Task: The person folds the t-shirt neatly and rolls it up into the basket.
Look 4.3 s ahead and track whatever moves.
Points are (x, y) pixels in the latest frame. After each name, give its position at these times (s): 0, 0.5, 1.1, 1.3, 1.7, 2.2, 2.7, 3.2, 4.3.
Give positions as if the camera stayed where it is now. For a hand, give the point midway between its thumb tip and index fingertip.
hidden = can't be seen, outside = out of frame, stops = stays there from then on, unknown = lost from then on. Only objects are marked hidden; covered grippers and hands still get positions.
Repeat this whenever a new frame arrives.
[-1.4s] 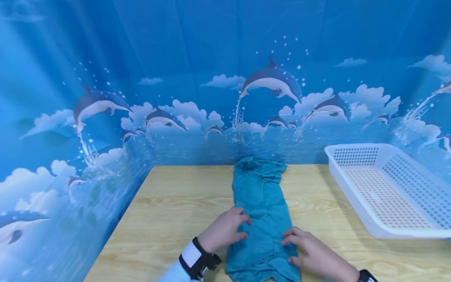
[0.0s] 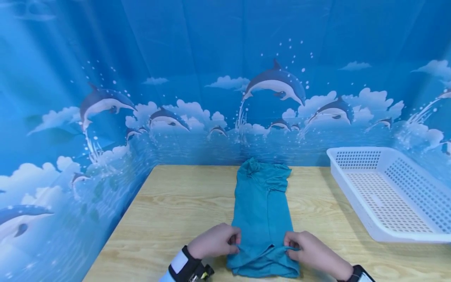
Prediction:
teal t-shirt: (262, 218) (263, 208) (262, 206) (262, 206) (263, 208) stops
left hand: (238, 249) (240, 227) (245, 244) (245, 241) (247, 242) (245, 233) (245, 232) (254, 226) (259, 235)
right hand: (285, 251) (283, 234) (271, 243) (273, 239) (275, 242) (275, 231) (267, 240) (266, 236) (273, 222)

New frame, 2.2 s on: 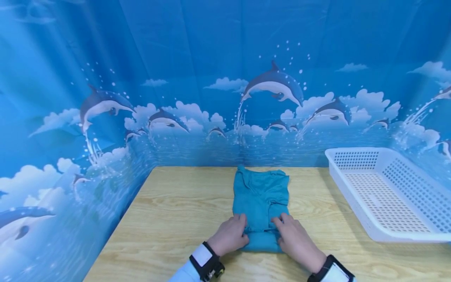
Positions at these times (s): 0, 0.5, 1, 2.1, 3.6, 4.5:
teal t-shirt: (261, 210) (261, 209) (263, 209) (264, 211) (261, 218) (268, 231)
left hand: (245, 234) (244, 233) (253, 227) (258, 235) (252, 232) (260, 233)
right hand: (274, 232) (266, 241) (265, 236) (272, 223) (266, 234) unknown

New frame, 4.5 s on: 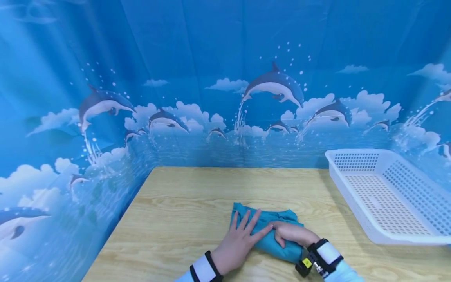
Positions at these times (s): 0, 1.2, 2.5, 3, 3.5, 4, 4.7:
teal t-shirt: (268, 232) (259, 228) (267, 239) (269, 238) (269, 239) (272, 241) (278, 242)
left hand: (259, 235) (245, 228) (268, 238) (267, 236) (268, 238) (245, 227) (255, 235)

